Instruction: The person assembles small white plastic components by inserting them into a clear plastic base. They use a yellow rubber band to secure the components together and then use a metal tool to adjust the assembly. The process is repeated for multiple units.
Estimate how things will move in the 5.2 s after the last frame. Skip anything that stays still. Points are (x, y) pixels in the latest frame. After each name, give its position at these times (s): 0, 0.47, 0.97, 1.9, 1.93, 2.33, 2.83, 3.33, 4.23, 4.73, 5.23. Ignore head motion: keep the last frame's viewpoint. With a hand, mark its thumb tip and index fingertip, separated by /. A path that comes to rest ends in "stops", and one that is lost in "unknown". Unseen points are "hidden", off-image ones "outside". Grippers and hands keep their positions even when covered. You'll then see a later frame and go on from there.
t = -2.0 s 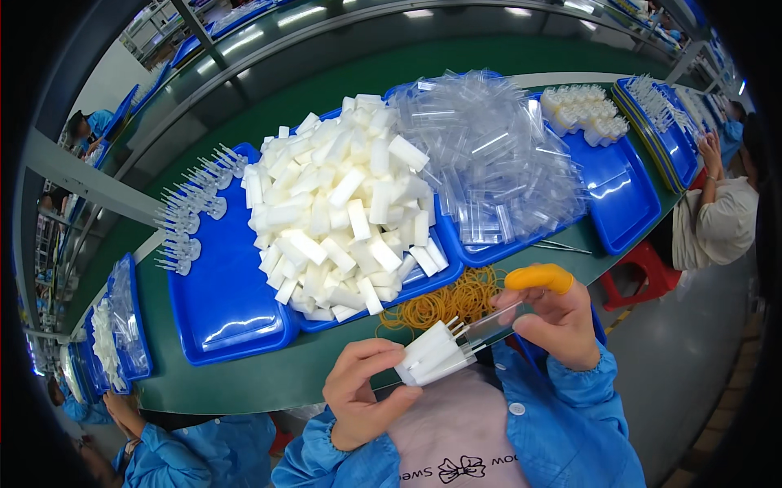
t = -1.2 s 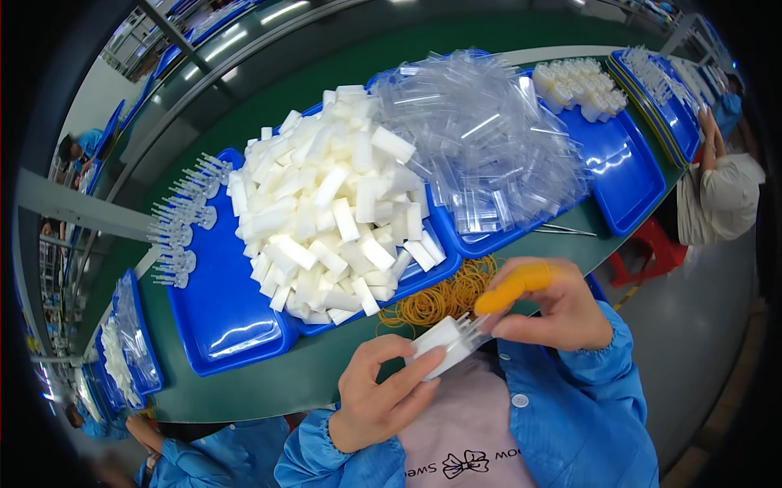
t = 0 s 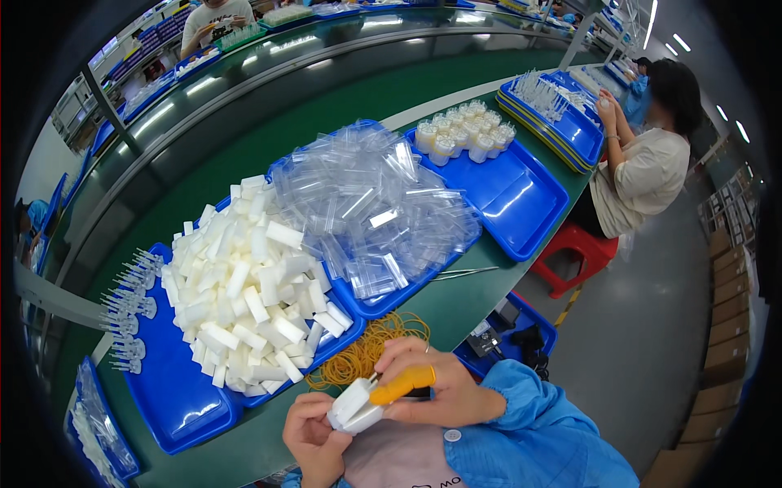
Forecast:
white pronged assembly with foam blocks: (357, 407) (348, 393) (363, 393) (377, 397) (380, 397) (361, 379) (368, 399) (357, 385) (363, 387) (364, 391) (374, 396)
clear plastic sleeve: (367, 416) (357, 403) hidden hidden hidden hidden hidden hidden hidden hidden hidden
clear plastic sleeve: hidden hidden (410, 344) (402, 369) (398, 377) (381, 370) (378, 405) (368, 394) hidden hidden hidden
clear plastic sleeve: hidden hidden hidden hidden hidden hidden hidden hidden (400, 334) (395, 359) (389, 376)
left hand: (347, 429)/(324, 407) (333, 418)/(317, 394) (362, 426)/(331, 401) (378, 433)/(373, 401) (378, 433)/(374, 402) (357, 411)/(333, 378) (367, 430)/(337, 402) (347, 413)/(325, 387) (364, 420)/(331, 397) (370, 421)/(341, 402) (375, 431)/(367, 403)
right hand: (388, 415)/(381, 395) (429, 273)/(433, 255) (425, 336)/(417, 317) (415, 364)/(404, 344) (416, 365)/(404, 345) (407, 364)/(402, 341) (404, 401)/(399, 384) (394, 340)/(383, 319) (414, 329)/(405, 298) (405, 350)/(399, 318) (410, 371)/(399, 337)

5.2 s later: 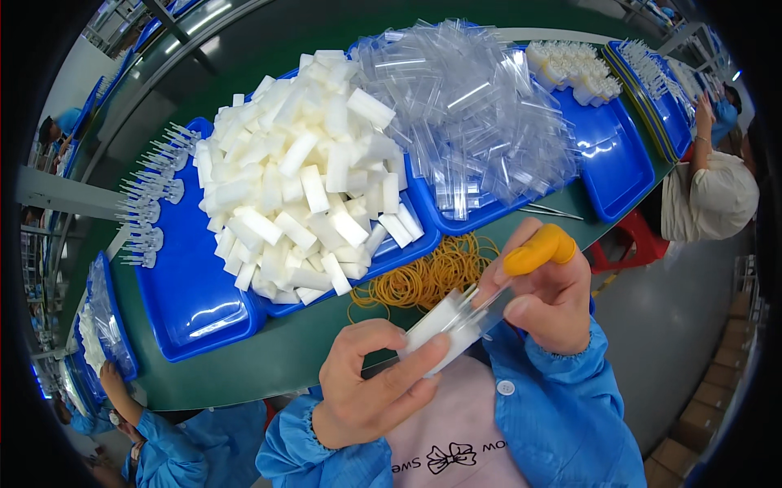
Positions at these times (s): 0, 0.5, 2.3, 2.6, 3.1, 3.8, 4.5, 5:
white pronged assembly with foam blocks: (440, 333) (439, 361) (315, 363) (331, 375) (344, 372) (363, 366) (354, 347) (379, 344)
clear plastic sleeve: (479, 315) (449, 329) hidden hidden hidden hidden hidden hidden
yellow rubber band: hidden hidden (364, 313) (366, 331) (368, 337) (371, 346) (358, 347) (379, 349)
metal tweezers: (552, 211) (552, 211) (552, 211) (552, 211) (552, 211) (552, 211) (551, 216) (573, 261)
left hand: (425, 374)/(436, 342) (416, 353)/(450, 316) (359, 367)/(325, 320) (370, 385)/(335, 323) (413, 381)/(409, 349) (384, 360)/(331, 316) (339, 353)/(354, 296) (383, 360)/(383, 295)
right hand: (502, 314)/(507, 267) (468, 338)/(453, 289) (388, 334)/(386, 324) (385, 341)/(387, 330) (371, 409)/(356, 397) (410, 363)/(372, 304) (561, 227)/(569, 217) (561, 266)/(560, 249)

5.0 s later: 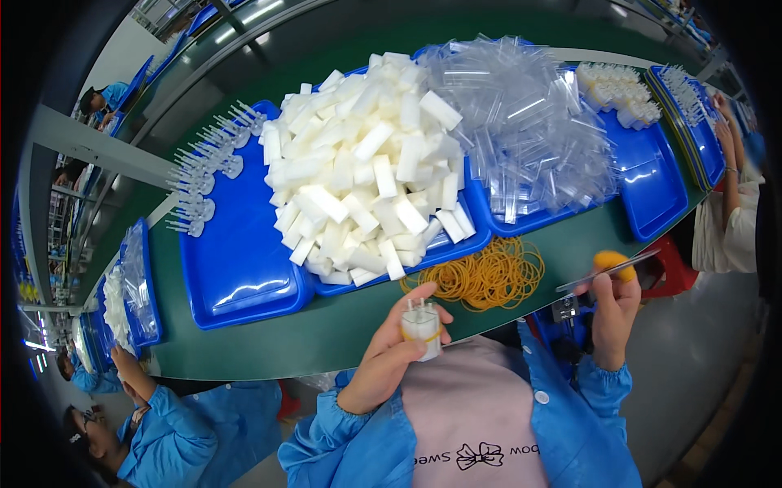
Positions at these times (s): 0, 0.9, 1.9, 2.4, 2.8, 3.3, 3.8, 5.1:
white pronged assembly with foam blocks: (422, 332) (433, 344) (427, 339) (420, 339) (426, 344) (427, 346) (425, 353) (429, 343)
yellow rubber band: (422, 337) (431, 348) (423, 341) (419, 343) (424, 349) (426, 351) (422, 361) (430, 348)
metal tweezers: (607, 271) (498, 267) (487, 285) (502, 266) (486, 278) (500, 278) (496, 296) (501, 272)
left hand: (425, 346)/(430, 287) (435, 352)/(449, 302) (447, 355)/(434, 296) (422, 350)/(435, 298) (414, 342)/(446, 313) (415, 340)/(448, 315) (411, 342)/(446, 323) (407, 328)/(447, 311)
right hand: (596, 276)/(596, 259) (480, 290)/(469, 287) (472, 302)/(464, 289) (492, 278)/(480, 268) (475, 292)/(463, 284) (485, 293)/(474, 282) (466, 314)/(455, 311) (488, 284)/(479, 273)

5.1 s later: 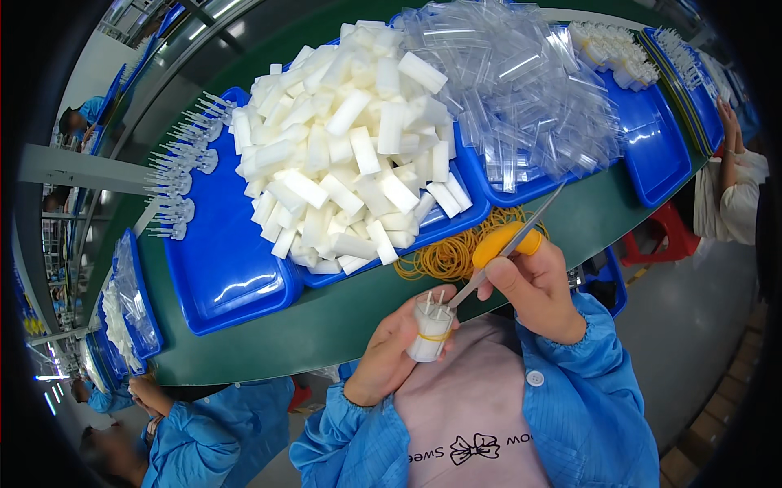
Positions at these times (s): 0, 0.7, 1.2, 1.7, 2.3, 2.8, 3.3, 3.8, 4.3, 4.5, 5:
white pronged assembly with foam blocks: (430, 331) (427, 332) (423, 321) (482, 308) (474, 314) (474, 313) (462, 325) (458, 323) (457, 327) (457, 336) (452, 335)
yellow rubber band: (431, 335) (427, 337) (423, 322) (481, 304) (476, 305) (480, 305) (473, 317) (468, 313) (469, 317) (472, 327) (469, 325)
metal tweezers: (505, 249) (511, 272) (593, 207) (576, 199) stops
left hand: (405, 317)/(448, 293) (398, 313)/(447, 297) (390, 298)/(446, 281) (472, 306)/(493, 272) (483, 309)/(484, 270) (467, 317)/(497, 283) (452, 327)/(491, 286) (452, 327)/(481, 282) (453, 328)/(482, 283) (454, 333)/(486, 290) (455, 324)/(481, 292)
right hand: (491, 264)/(479, 251) (488, 286)/(481, 280) (604, 210)/(605, 197) (492, 344)/(493, 277) (484, 355)/(481, 274) (480, 357)/(478, 273) (482, 367)/(475, 279) (472, 365)/(466, 283) (468, 368)/(464, 287) (466, 371)/(461, 292) (462, 373)/(459, 292)

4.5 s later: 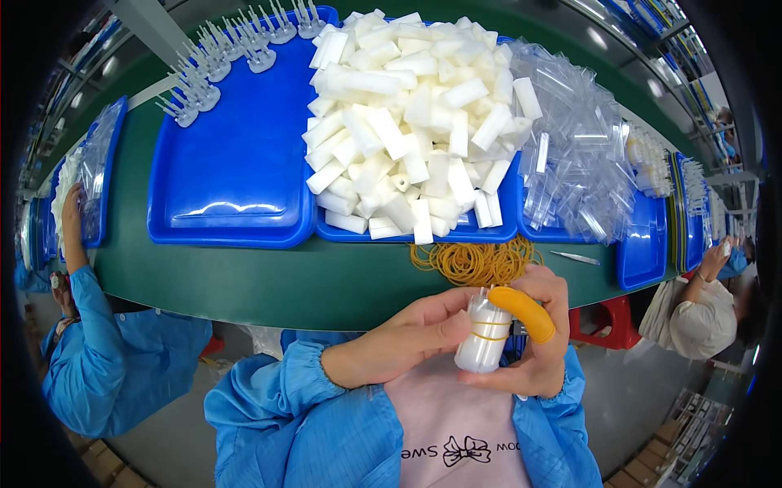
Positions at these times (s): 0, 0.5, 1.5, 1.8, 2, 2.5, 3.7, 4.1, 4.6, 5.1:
white pronged assembly with foam blocks: (485, 332) (481, 329) (480, 318) (484, 322) (475, 333) (663, 221) (645, 183) stops
yellow rubber band: (487, 329) (485, 327) (480, 315) (486, 319) (474, 340) (655, 217) hidden hidden hidden hidden
translucent pronged plastic base: hidden hidden hidden hidden hidden hidden (308, 20) (308, 19) (294, 8) (445, 334)
white foam block: hidden hidden hidden hidden hidden hidden hidden (532, 98) (555, 289) (506, 275)
left hand: (480, 329)/(499, 301) (477, 322)/(494, 302) (481, 326)/(489, 291) (479, 323)/(493, 297) (467, 352)/(477, 306) (326, 251)/(350, 246) (259, 78)/(267, 62) (302, 43)/(310, 25) (279, 53)/(264, 40) (411, 358)/(413, 332)
right hand: (462, 371)/(495, 294) (460, 371)/(494, 292) (456, 361)/(494, 285) (458, 370)/(493, 292) (512, 368)/(523, 260) (658, 228)/(675, 213) (520, 110)/(521, 78) (541, 118)/(540, 86) (562, 286)/(565, 261) (526, 266)/(517, 244)

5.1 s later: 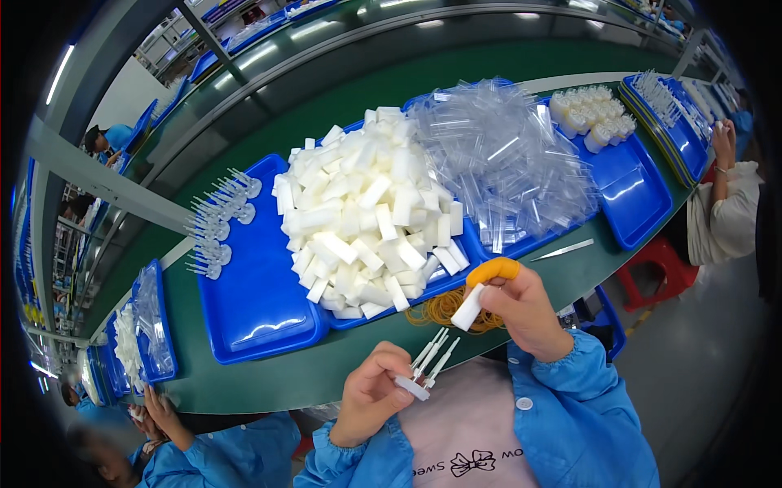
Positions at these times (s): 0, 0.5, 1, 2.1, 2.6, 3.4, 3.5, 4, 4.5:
translucent pronged plastic base: (423, 370) (427, 370) (430, 365) (323, 340) (392, 368) (396, 357) (396, 357) (338, 340) (347, 341)
white foam block: (468, 307) (460, 316) (449, 357) (329, 332) (406, 365) (416, 356) (416, 356) (343, 332) (353, 331)
white foam block: hidden hidden hidden hidden (423, 290) (401, 354) (402, 354) (354, 336) (364, 336)
left hand: (413, 394)/(408, 375) (415, 396)/(414, 376) (428, 393)/(416, 366) (311, 364)/(298, 344) (390, 389)/(382, 388) (395, 365)/(377, 352) (396, 363)/(374, 349) (329, 358)/(315, 339) (341, 364)/(326, 344)
right hand: (481, 293)/(469, 279) (469, 303)/(456, 290) (462, 334)/(455, 326) (377, 310)/(368, 290) (432, 265)/(407, 250) (399, 341)/(385, 316) (399, 343)/(386, 319) (420, 317)/(405, 301) (421, 311)/(404, 296)

